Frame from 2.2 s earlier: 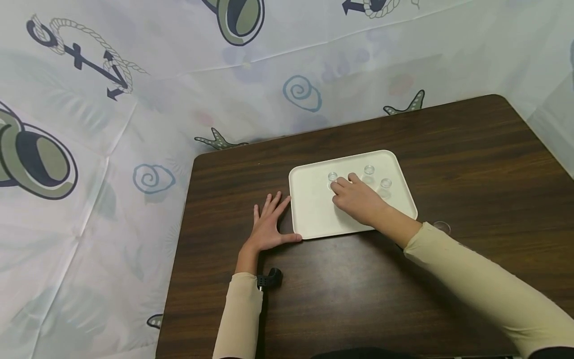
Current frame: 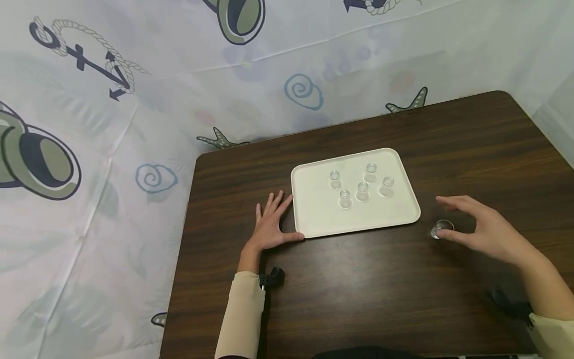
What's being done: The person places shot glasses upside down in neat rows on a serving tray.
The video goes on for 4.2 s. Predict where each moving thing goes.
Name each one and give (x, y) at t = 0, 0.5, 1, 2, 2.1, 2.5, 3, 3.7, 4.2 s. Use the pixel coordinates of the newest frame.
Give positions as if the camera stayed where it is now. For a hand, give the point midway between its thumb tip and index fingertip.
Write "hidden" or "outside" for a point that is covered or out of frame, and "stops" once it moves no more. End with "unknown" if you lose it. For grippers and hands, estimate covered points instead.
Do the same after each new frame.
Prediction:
clear shot glass: (442, 229) (442, 229) (441, 232) (429, 198) (421, 193) (382, 175) (358, 172) (349, 176) (348, 178)
right hand: (428, 216) (435, 228) (430, 232) (416, 201) (409, 196) (377, 178) (355, 170) (347, 174) (347, 175)

